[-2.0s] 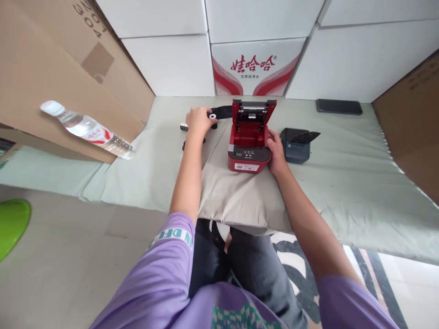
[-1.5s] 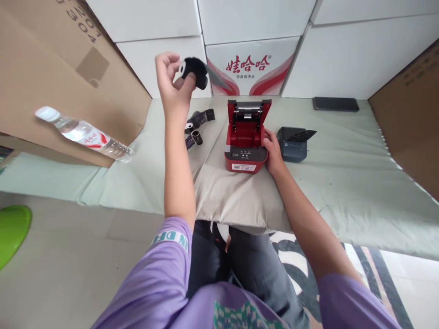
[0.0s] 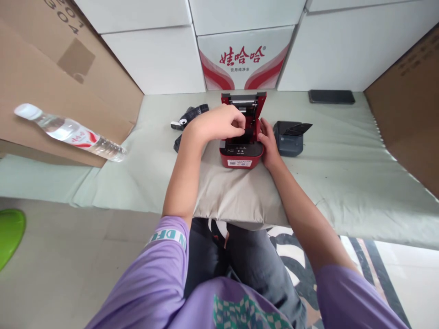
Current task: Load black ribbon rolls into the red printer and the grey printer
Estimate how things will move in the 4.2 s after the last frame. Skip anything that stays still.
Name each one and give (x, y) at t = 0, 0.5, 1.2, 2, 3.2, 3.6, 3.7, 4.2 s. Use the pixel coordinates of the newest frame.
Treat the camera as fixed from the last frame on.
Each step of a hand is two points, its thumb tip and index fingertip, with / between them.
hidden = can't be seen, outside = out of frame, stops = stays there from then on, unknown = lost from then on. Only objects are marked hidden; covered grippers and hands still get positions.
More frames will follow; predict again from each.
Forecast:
red printer: (242, 142) (242, 143) (243, 143) (242, 144) (242, 143) (242, 142) (241, 142) (241, 110)
left hand: (243, 134)/(242, 137) (243, 120)/(244, 125) (243, 125)/(240, 131) (244, 123)/(240, 128) (228, 141)/(234, 113) unknown
right hand: (258, 134)/(259, 117) (259, 134)/(261, 114) (266, 132)/(259, 116) (258, 135)/(256, 118) (258, 135)/(256, 118) (254, 145)/(260, 119) (246, 162)/(258, 123) (236, 138)/(252, 100)

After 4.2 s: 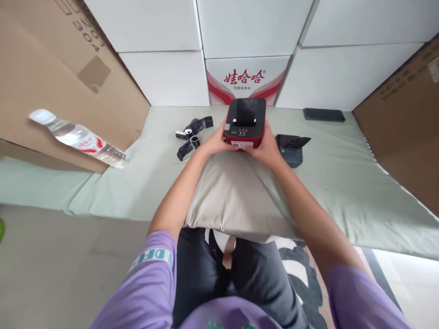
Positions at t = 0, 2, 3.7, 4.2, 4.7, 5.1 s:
grey printer: (291, 152) (287, 152) (248, 160) stops
left hand: (241, 152)/(236, 114) (240, 141)/(224, 120) (241, 141)/(228, 124) (235, 150)/(239, 148) stops
right hand: (239, 149)/(255, 116) (299, 141)/(296, 136) (240, 157)/(267, 136) (245, 157)/(253, 144) (246, 157)/(250, 142) (244, 158)/(253, 137)

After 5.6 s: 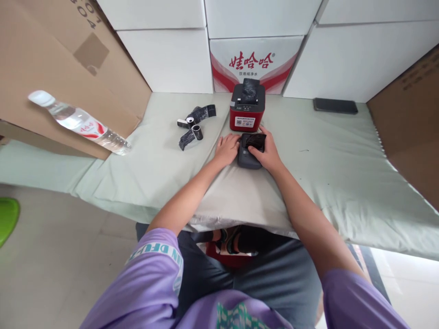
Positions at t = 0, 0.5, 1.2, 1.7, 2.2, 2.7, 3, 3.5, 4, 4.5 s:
black ribbon roll: hidden hidden hidden hidden hidden hidden hidden (255, 144) (260, 140) (259, 121)
left hand: (236, 142)/(241, 137) (236, 141)/(240, 138) (237, 141)/(240, 138) (237, 141)/(239, 139) (237, 141)/(240, 140) (237, 141)/(240, 140) (236, 135)/(242, 135) (242, 145)/(253, 150) (250, 142)/(255, 141) (252, 128)/(260, 120)
right hand: (247, 148)/(257, 127) (247, 147)/(257, 127) (246, 148)/(257, 125) (247, 148)/(258, 124) (247, 151)/(261, 122) (259, 146)/(259, 127) (265, 130)/(259, 132) (265, 129)/(260, 133) (269, 127)/(262, 134) (268, 127)/(261, 134)

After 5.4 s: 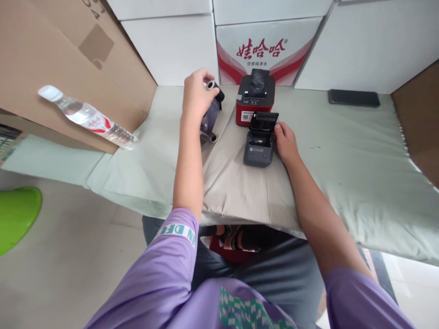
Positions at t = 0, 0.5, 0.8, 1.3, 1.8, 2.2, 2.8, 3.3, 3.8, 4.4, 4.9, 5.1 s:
black ribbon roll: (214, 90) (216, 112) stops
black ribbon roll: hidden hidden hidden (191, 95) (270, 131) (264, 138) (267, 141) (267, 139) hidden hidden hidden hidden
left hand: (216, 92)/(217, 82) (215, 114)/(220, 106) (205, 96)/(203, 90) (195, 98)/(193, 95) (272, 132)/(278, 127) (262, 140)/(270, 136) (261, 140)/(267, 139) (263, 146)/(261, 144) (262, 132)/(262, 137) (251, 144)/(249, 144) (253, 124)/(247, 132) (250, 112)/(247, 120)
right hand: (277, 123)/(269, 129) (276, 123)/(269, 128) (276, 123)/(269, 129) (276, 123)/(269, 129) (275, 123)/(268, 128) (277, 122)/(269, 130) (277, 122)/(268, 129) (279, 123)/(273, 113) (264, 129)/(263, 129) (263, 135)/(261, 131) (255, 152)/(271, 135) (243, 159)/(272, 139)

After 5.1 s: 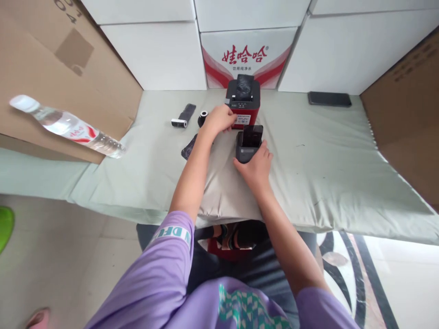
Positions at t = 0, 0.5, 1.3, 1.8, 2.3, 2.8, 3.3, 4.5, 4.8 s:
red printer: (243, 102) (243, 102) (243, 105) (249, 141) stops
grey printer: (248, 147) (289, 109) (284, 118) stops
left hand: (238, 115)/(235, 123) (226, 100)/(226, 101) (231, 105)/(237, 103) (234, 146)/(239, 132) (226, 134)/(229, 122) (231, 145)/(232, 119) (232, 140)/(231, 118) (242, 140)/(247, 144) (242, 140)/(247, 142)
right hand: (234, 160)/(260, 140) (277, 119)/(296, 107) (236, 120)/(253, 100) (246, 162)/(264, 136) (276, 134)/(273, 125) (272, 133)/(263, 122) (276, 133)/(266, 120) (271, 130)/(264, 125) (270, 129)/(264, 125)

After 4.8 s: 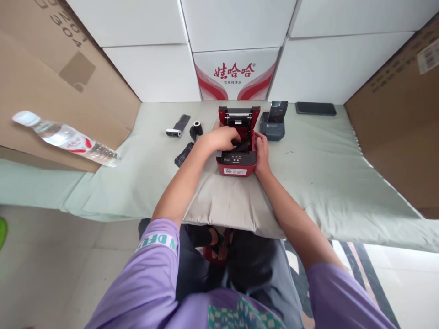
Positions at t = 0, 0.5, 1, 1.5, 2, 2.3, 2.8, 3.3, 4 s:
black ribbon roll: (241, 144) (203, 100) (159, 106) (164, 112) (170, 116) (172, 118) (183, 122) (185, 122) hidden
left hand: (232, 148)/(237, 150) (208, 112)/(203, 99) (170, 98)/(166, 104) (163, 107)/(165, 111) (180, 115)/(172, 117) (181, 117)/(175, 119) (187, 120)/(184, 121) (188, 123)/(186, 121) (203, 126)/(199, 122)

